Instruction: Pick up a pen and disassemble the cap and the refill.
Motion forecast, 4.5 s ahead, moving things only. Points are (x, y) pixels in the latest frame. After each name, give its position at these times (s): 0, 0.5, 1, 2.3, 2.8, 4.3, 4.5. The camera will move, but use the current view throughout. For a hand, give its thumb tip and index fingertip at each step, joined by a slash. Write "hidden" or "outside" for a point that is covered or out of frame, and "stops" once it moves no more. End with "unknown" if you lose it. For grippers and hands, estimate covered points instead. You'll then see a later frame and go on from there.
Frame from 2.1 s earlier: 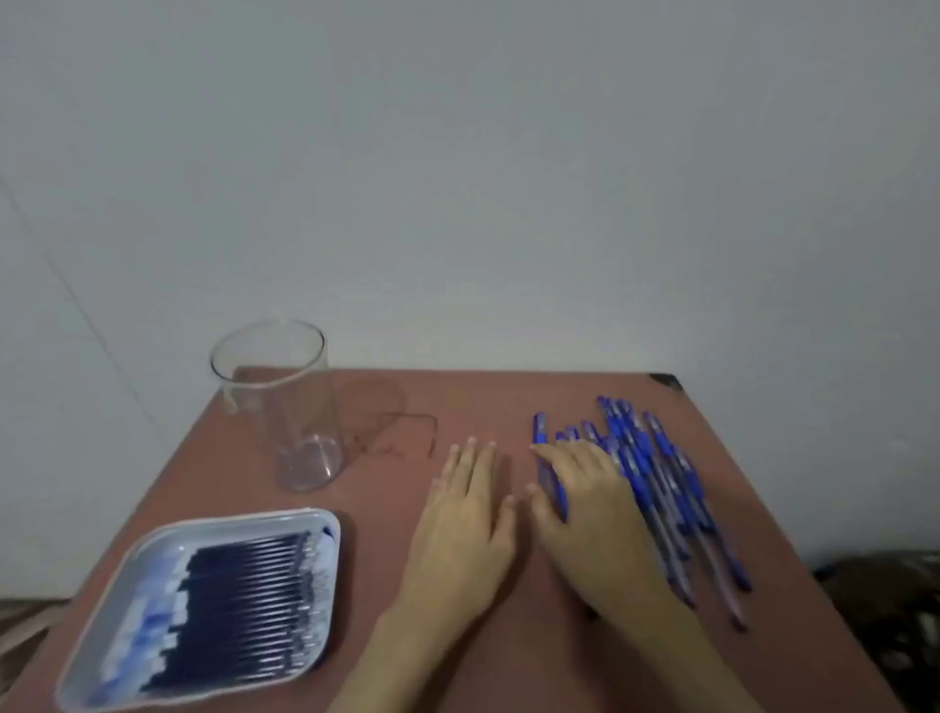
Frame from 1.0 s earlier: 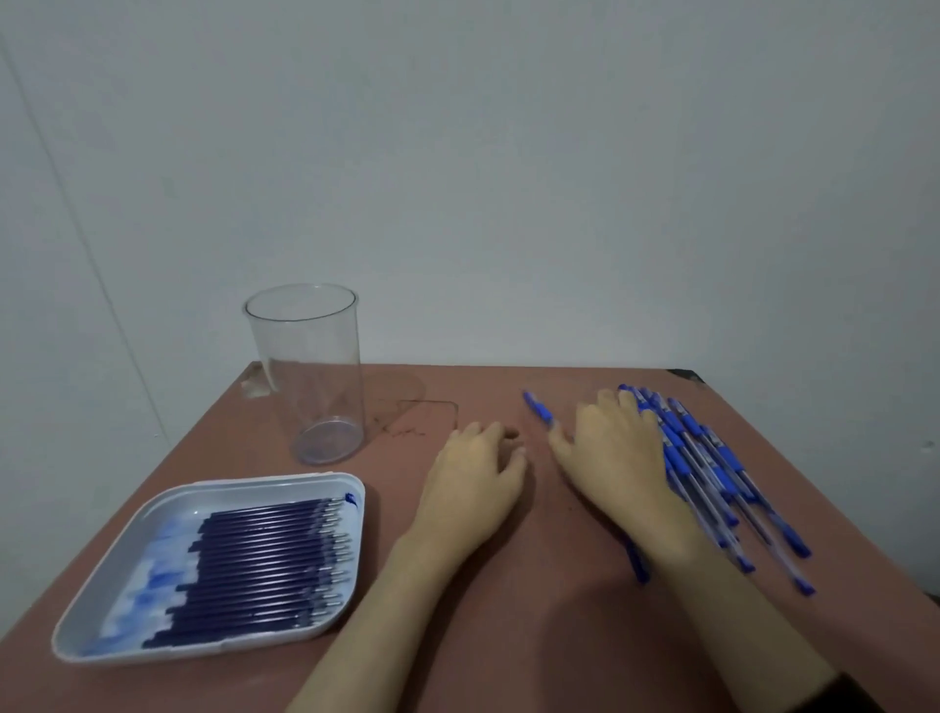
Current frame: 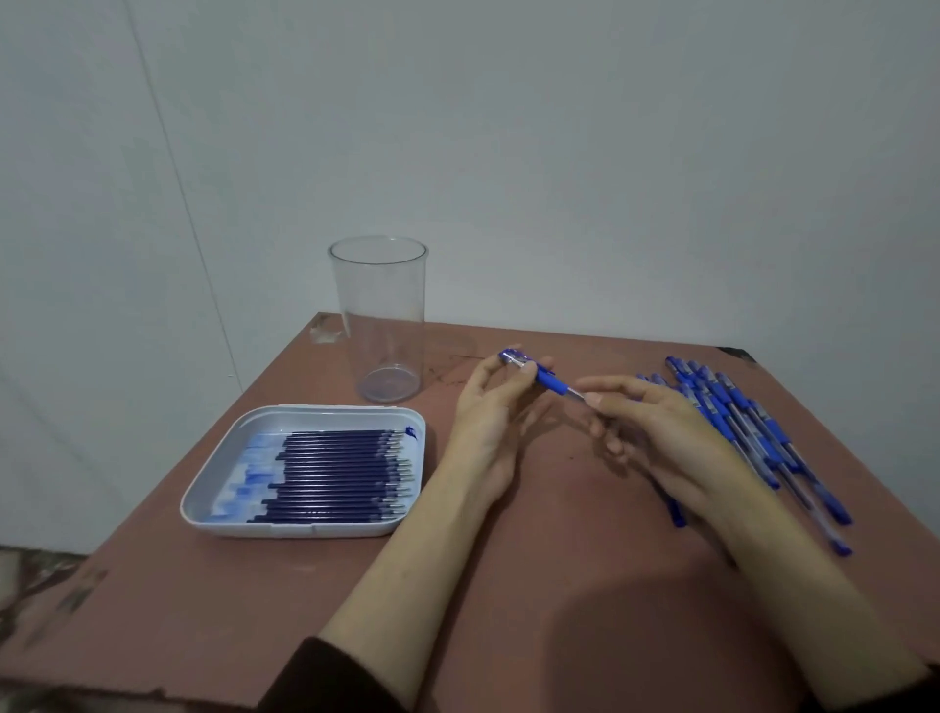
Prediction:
blue pen with clear barrel: (567, 391) (578, 397) (631, 399) (613, 378) (584, 403) (624, 395) (625, 396)
pen cap with blue clip: (515, 359) (518, 355) (583, 365) (558, 442) stops
small metal pen tip cone: hidden hidden hidden (583, 349) (559, 364) hidden hidden
left hand: (539, 363)/(532, 348) (541, 363)/(529, 338) (585, 369)/(595, 353) (555, 392)/(545, 380) (564, 357)/(573, 361) (542, 416)/(540, 403) (533, 423)/(539, 408)
right hand: (583, 400)/(569, 391) (587, 409)/(564, 393) (586, 373)/(570, 366) (608, 373)/(589, 368) (573, 385)/(547, 399) (600, 387)/(594, 373) (598, 386)/(594, 374)

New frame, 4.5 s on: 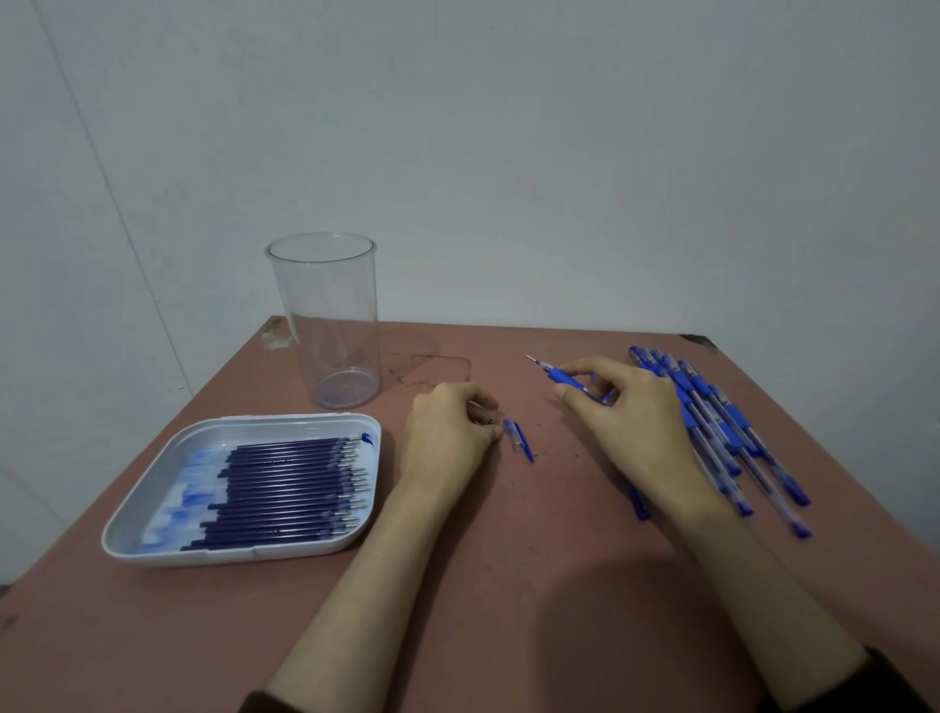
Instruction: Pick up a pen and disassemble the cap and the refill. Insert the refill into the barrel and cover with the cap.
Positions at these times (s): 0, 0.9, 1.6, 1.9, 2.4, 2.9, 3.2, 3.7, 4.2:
blue pen with clear barrel: (585, 390) (546, 382) (596, 370) (593, 370) (589, 374) (550, 381) (373, 422) (454, 399) (477, 387)
blue ink refill: (536, 362) (519, 363) (467, 233) (508, 371) (512, 379) (493, 380) stops
left hand: (495, 422)/(500, 406) (510, 354)/(517, 351) (467, 251)/(482, 213) (495, 372)/(513, 369) (503, 375)/(519, 371) (462, 362)/(471, 359) (241, 405)/(255, 407) (334, 402)/(352, 396) (364, 426)/(386, 420)
right hand: (557, 381)/(553, 369) (545, 385)/(531, 381) (580, 362)/(578, 361) (580, 367)/(573, 362) (579, 373)/(569, 366) (518, 374)/(552, 395) (372, 437)/(349, 431) (425, 401)/(418, 397) (452, 385)/(448, 400)

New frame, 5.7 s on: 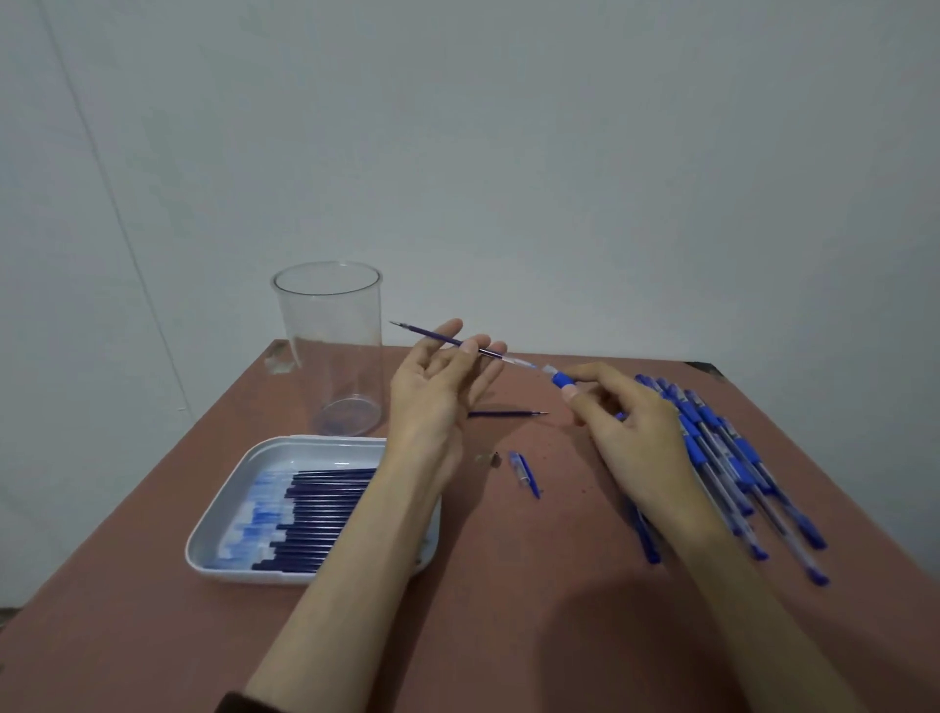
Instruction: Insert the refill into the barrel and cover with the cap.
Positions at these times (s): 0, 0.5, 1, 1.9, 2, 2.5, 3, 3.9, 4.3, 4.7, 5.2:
blue pen with clear barrel: (570, 385) (565, 393) (568, 401) (576, 407) (577, 406) (579, 395) (552, 390) (561, 403) (561, 421) (544, 406) (494, 394)
pen cap with blue clip: (524, 473) (524, 473) (524, 473) (524, 473) (524, 473) (524, 473) (524, 473) (524, 473) (524, 473) (524, 473) (559, 407)
small metal pen tip cone: (495, 460) (495, 460) (495, 460) (498, 460) (501, 460) (515, 354) (523, 367) (531, 360) (529, 370) (506, 329) (503, 312)
blue ink refill: (463, 344) (463, 344) (468, 346) (576, 398) (576, 396) (532, 366) hidden hidden hidden hidden hidden
left hand: (475, 343)/(467, 321) (479, 340)/(469, 315) (489, 349)/(480, 324) (499, 451)/(510, 444) (501, 445)/(508, 443) (513, 363)/(514, 346) (530, 374)/(517, 335) (527, 352)/(540, 363) (529, 361)/(540, 361) (526, 342)/(545, 349) (507, 351)/(523, 329)
right hand: (562, 385)/(553, 382) (556, 393)/(550, 385) (550, 402)/(544, 381) (579, 367)/(558, 360) (577, 367)/(558, 364) (555, 387)/(544, 366) (555, 382)/(553, 392) (556, 377)/(550, 391) (539, 385)/(550, 410) (552, 382)/(525, 387) (562, 386)/(553, 378)

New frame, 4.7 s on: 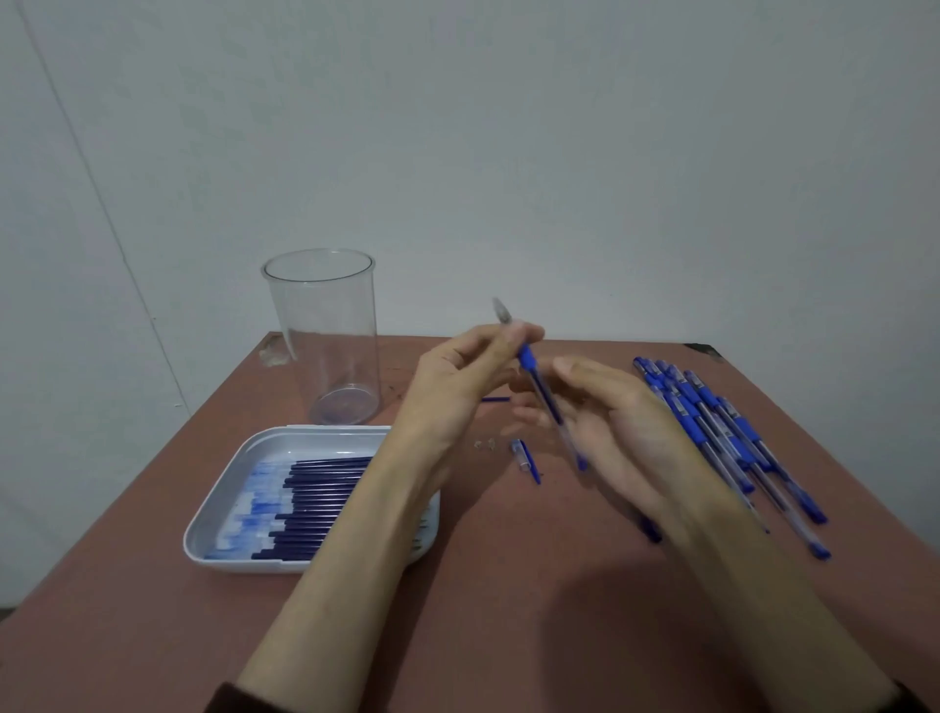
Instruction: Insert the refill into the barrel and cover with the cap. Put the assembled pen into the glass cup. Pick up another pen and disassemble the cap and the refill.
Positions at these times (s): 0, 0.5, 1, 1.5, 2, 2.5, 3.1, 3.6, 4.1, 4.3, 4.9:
blue pen with clear barrel: (542, 387) (490, 378) (545, 397) (546, 389) (503, 323) (299, 247) (322, 319) (326, 314) (338, 334) stops
pen cap with blue clip: (524, 459) (557, 389) (602, 332) (588, 343) (516, 234) (271, 157) (307, 269) (313, 260) (339, 299) stops
small metal pen tip cone: (501, 310) (499, 293) (599, 347) hidden hidden hidden hidden hidden hidden hidden hidden
left hand: (522, 323)/(542, 330) (503, 334)/(519, 312) (565, 380)/(576, 381) (560, 373)/(531, 343) (513, 283)/(525, 282) (301, 212)/(290, 140) (321, 260)/(332, 250) (314, 248)/(316, 219) (317, 237)/(316, 212) (317, 236)/(316, 213) (554, 408)/(573, 394)
right hand: (550, 364)/(522, 370) (559, 368)/(551, 361) (616, 324)/(605, 309) (594, 333)/(589, 328) (609, 313)/(593, 298) (346, 363)/(401, 282) (290, 334)/(368, 268) (288, 333)/(377, 261) (295, 332)/(380, 264) (298, 334)/(384, 265) (622, 401)/(627, 404)

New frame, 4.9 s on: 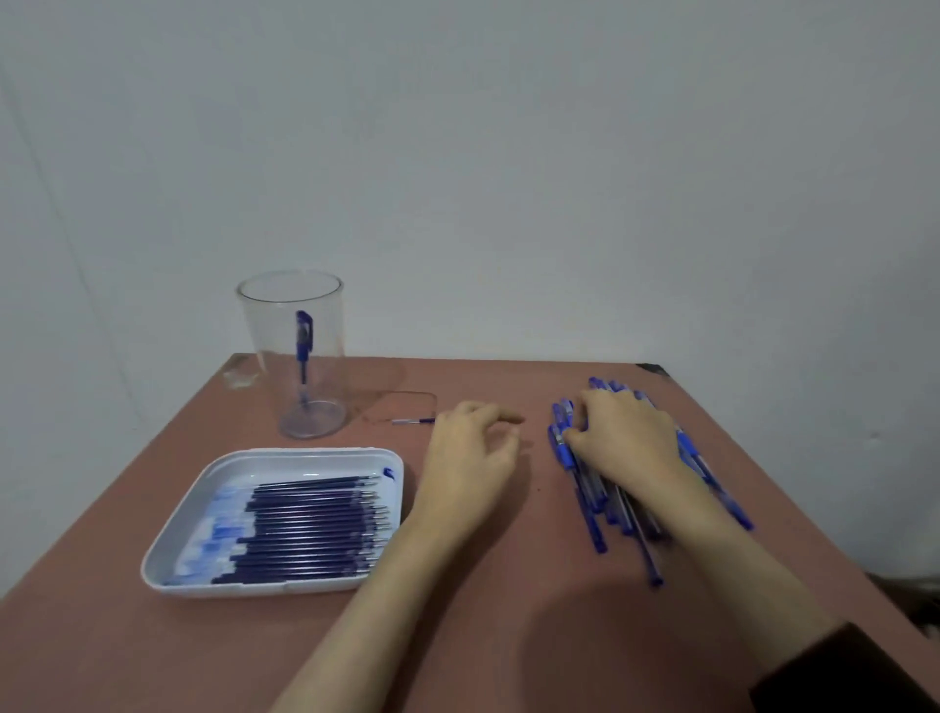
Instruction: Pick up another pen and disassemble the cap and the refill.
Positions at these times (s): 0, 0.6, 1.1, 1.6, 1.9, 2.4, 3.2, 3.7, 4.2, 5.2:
blue pen with clear barrel: hidden (563, 398) (490, 397) (527, 415) (533, 412) (555, 402) (516, 414) (491, 412) (518, 416) (537, 424)
pen cap with blue clip: hidden (551, 378) (439, 342) (480, 388) (485, 386) (465, 407) (517, 503) stops
small metal pen tip cone: hidden hidden hidden hidden hidden (528, 370) (487, 361) (465, 373) (484, 363) hidden
left hand: (510, 429)/(528, 415) (506, 420)/(521, 407) (454, 355)/(456, 342) (475, 375)/(480, 356) (479, 375)/(488, 366) (451, 372)/(462, 369) (482, 381)/(502, 370) (478, 373)/(486, 380) (467, 378)/(462, 351) (487, 459)/(506, 456)
right hand: (574, 421)/(579, 423) (565, 385)/(588, 419) (493, 397)/(471, 394) (483, 391)/(470, 391) (487, 389)/(477, 375) (519, 393)/(532, 377) (501, 390)/(474, 401) (486, 400)/(463, 411) (496, 389)/(483, 399) (511, 391)/(508, 393)

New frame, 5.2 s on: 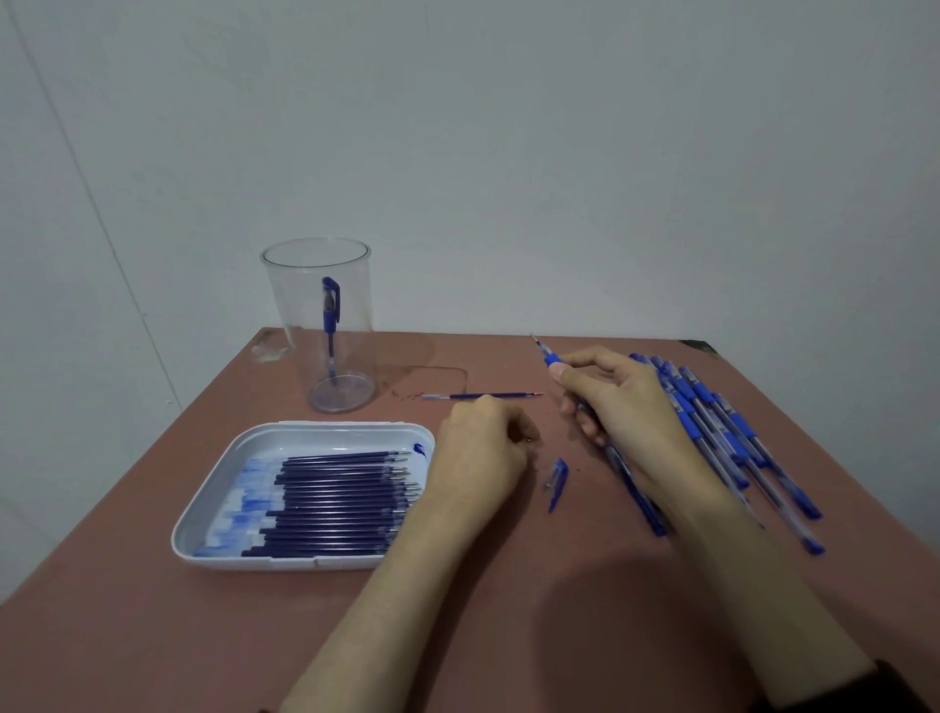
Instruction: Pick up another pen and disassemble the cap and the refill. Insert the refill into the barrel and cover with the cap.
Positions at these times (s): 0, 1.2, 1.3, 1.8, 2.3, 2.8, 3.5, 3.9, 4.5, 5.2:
blue pen with clear barrel: (579, 400) (535, 382) (532, 381) (568, 364) (572, 350) (564, 353) (436, 403) (463, 383) (534, 363) (534, 366)
blue ink refill: (539, 344) (481, 350) (481, 349) (455, 253) (505, 378) (495, 386) (478, 386) (464, 385) stops
blue ink refill: hidden hidden hidden hidden hidden hidden hidden (375, 416) (439, 321) (425, 308)
left hand: (523, 437)/(543, 434) (504, 358)/(491, 331) (508, 370)/(503, 340) (457, 249)/(451, 211) (488, 384)/(496, 376) (492, 378)/(497, 372) (335, 433)/(357, 439) (355, 411)/(374, 415) (426, 303)/(429, 301) (414, 289)/(416, 290)
right hand: (550, 364)/(547, 367) (526, 382)/(518, 374) (523, 381)/(518, 373) (560, 365)/(556, 360) (564, 348)/(562, 342) (556, 353)/(552, 348) (432, 411)/(413, 404) (462, 392)/(444, 383) (534, 370)/(519, 365) (530, 371)/(515, 361)

